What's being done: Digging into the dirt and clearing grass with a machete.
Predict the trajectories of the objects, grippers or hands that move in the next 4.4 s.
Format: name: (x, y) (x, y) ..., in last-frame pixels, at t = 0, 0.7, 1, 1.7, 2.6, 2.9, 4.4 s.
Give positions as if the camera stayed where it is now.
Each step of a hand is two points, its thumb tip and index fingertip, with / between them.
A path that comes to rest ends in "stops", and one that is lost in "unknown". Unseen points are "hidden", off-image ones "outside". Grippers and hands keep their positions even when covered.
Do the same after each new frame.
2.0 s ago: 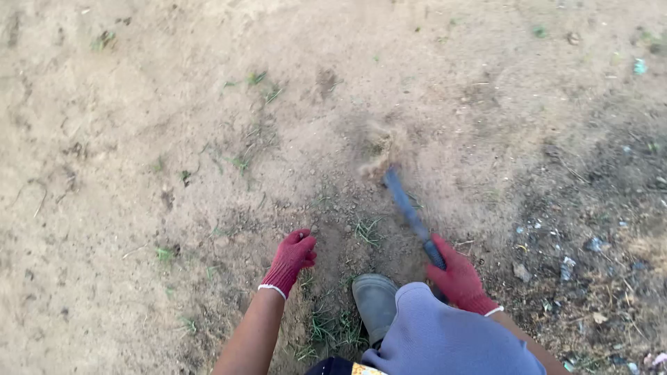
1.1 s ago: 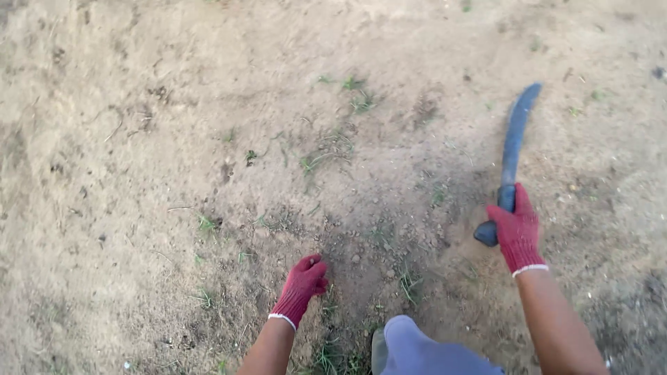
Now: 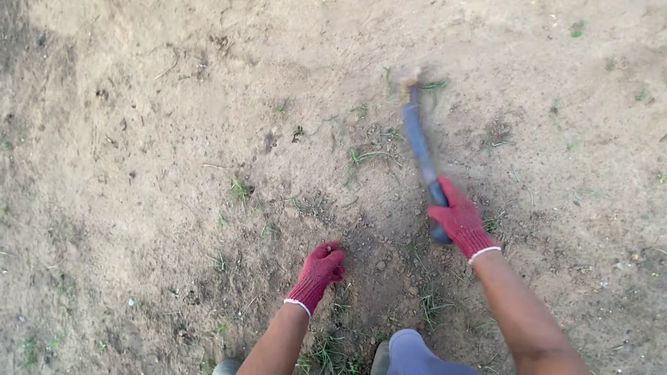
machete with black handle: (425, 161) (408, 210) (407, 211) (384, 200) (429, 154) (414, 168) (247, 196)
left hand: (341, 253)/(340, 246) (340, 254)/(338, 246) (331, 254)/(328, 246) (318, 258)/(316, 250) (325, 260)/(326, 252) (333, 261)/(333, 254) (253, 232)/(251, 220)
right hand: (431, 209)/(442, 174) (433, 259)/(433, 223) (432, 264)/(436, 226) (413, 254)/(410, 216) (433, 206)/(448, 172) (430, 211)/(436, 177) (356, 227)/(355, 209)

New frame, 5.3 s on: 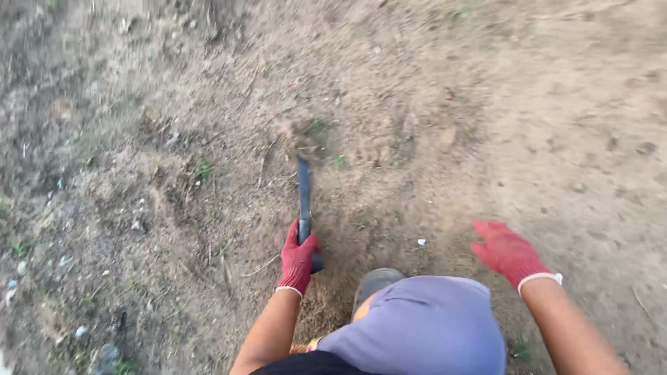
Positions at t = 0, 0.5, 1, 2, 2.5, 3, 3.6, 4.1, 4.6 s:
machete with black handle: (304, 208) (294, 205) (311, 192) (309, 195) (341, 211) (362, 202) (361, 190) (385, 184) (415, 204)
left hand: (313, 235)/(299, 220) (309, 243)/(291, 231) (329, 231)/(312, 213) (323, 240)/(310, 220) (343, 263)/(330, 241) (358, 243)/(347, 222) (358, 242)/(346, 219) (377, 229)/(371, 202) (402, 239)/(396, 210)
right hand: (475, 247)/(478, 223) (441, 202)/(449, 172) (450, 205)/(444, 172) (442, 210)/(443, 170) (442, 214)/(448, 172) (458, 209)/(479, 174) (471, 206)/(495, 173) (469, 208)/(493, 175) (474, 206)/(501, 173)

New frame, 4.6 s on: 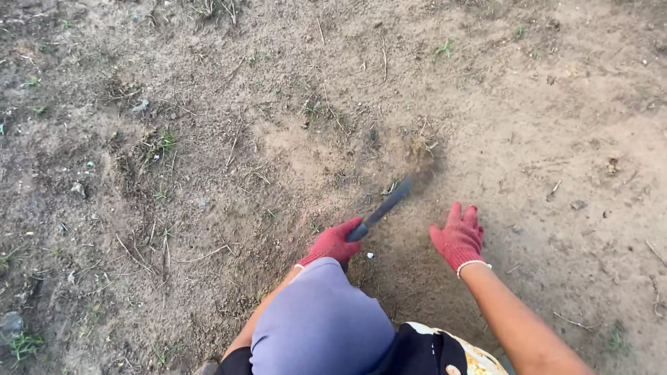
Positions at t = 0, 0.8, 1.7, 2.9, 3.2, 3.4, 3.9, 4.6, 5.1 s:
machete with black handle: (376, 215) (324, 199) (369, 171) (492, 88) (491, 84) (477, 93) (502, 57) (505, 70) (534, 87)
left hand: (358, 247)/(358, 218) (308, 253)/(302, 228) (352, 224)/(338, 188) (423, 125)/(408, 117) (422, 127)/(407, 122) (415, 121)/(400, 118) (414, 132)/(400, 131) (420, 133)/(406, 133) (419, 136)/(405, 135)
right hand: (431, 228)/(460, 201) (429, 222)/(457, 194) (372, 191)/(364, 200) (505, 131)/(510, 108) (506, 123)/(511, 96) (504, 130)/(504, 104) (514, 94)/(517, 70) (523, 107)/(527, 80) (543, 129)/(555, 103)

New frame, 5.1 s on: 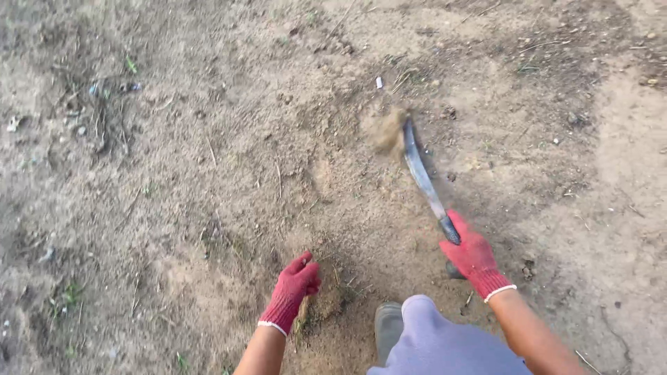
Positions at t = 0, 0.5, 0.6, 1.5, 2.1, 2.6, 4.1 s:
machete with black handle: (430, 195) (441, 214) (438, 214) (406, 130) (266, 168) (48, 185) (66, 131)
left hand: (315, 265)/(310, 254) (313, 264)/(310, 252) (313, 264)/(310, 253) (312, 241)/(306, 230) (278, 163)/(288, 174) (59, 196)/(51, 189) (88, 145)/(82, 148)
right hand: (442, 243)/(453, 212) (440, 262)/(457, 235) (443, 264)/(459, 235) (402, 176)/(409, 150) (288, 199)/(285, 181) (155, 198)/(165, 180) (159, 74)/(159, 67)

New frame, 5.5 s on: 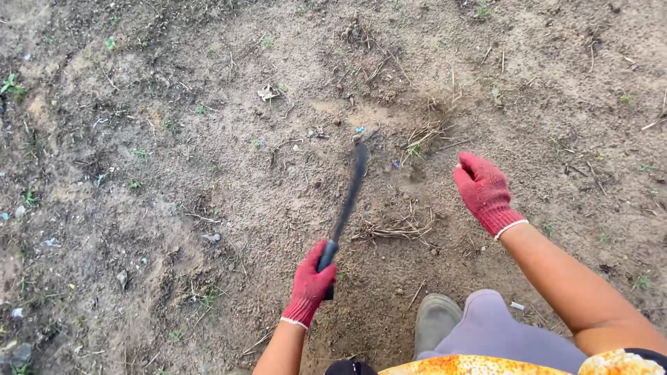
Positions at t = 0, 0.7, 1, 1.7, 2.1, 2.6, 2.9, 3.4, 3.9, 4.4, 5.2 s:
machete with black handle: (344, 216) (379, 225) (373, 226) (305, 111) (328, 104) (327, 82) (334, 45) (277, 46) (335, 42) (304, 12) (366, 42)
left hand: (335, 268)/(326, 244) (356, 267)/(350, 238) (355, 266)/(349, 238) (319, 138)/(303, 129) (337, 134)/(324, 125) (329, 107)/(322, 99) (333, 74)/(328, 70) (287, 73)/(279, 68) (327, 71)/(321, 61) (312, 39)/(305, 34) (349, 74)/(348, 61)
right hand: (457, 169)/(460, 156) (461, 173)/(466, 160) (456, 171)/(459, 157) (412, 168)/(421, 143) (421, 171)/(427, 145) (400, 168)/(412, 143) (357, 134)/(379, 116) (372, 99)/(398, 78) (372, 96)/(400, 74) stops

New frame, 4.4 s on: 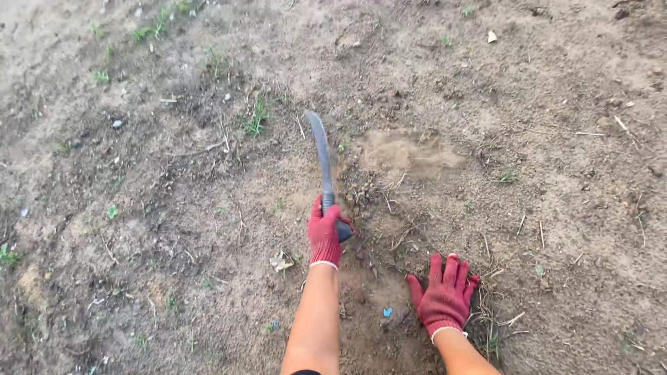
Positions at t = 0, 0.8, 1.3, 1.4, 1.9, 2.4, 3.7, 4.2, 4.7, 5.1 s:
machete with black handle: (326, 177) (396, 209) (432, 235) (433, 234) (472, 246) (407, 213) (271, 265) (281, 290) (268, 293) (309, 321)
left hand: (337, 207)/(327, 195) (381, 246)/(376, 224) (419, 268)/(413, 243) (421, 261)/(419, 237) (449, 283)/(448, 256) (394, 255)/(387, 229) (284, 302)/(272, 288) (283, 341)/(269, 321) (285, 345)/(272, 325) (306, 359)/(292, 333)
right hand: (411, 277)/(439, 253) (413, 276)/(443, 255) (476, 291)/(519, 290) (478, 292)/(519, 291) (481, 295)/(522, 292) (481, 296)/(522, 293) (370, 291)/(391, 265) stops

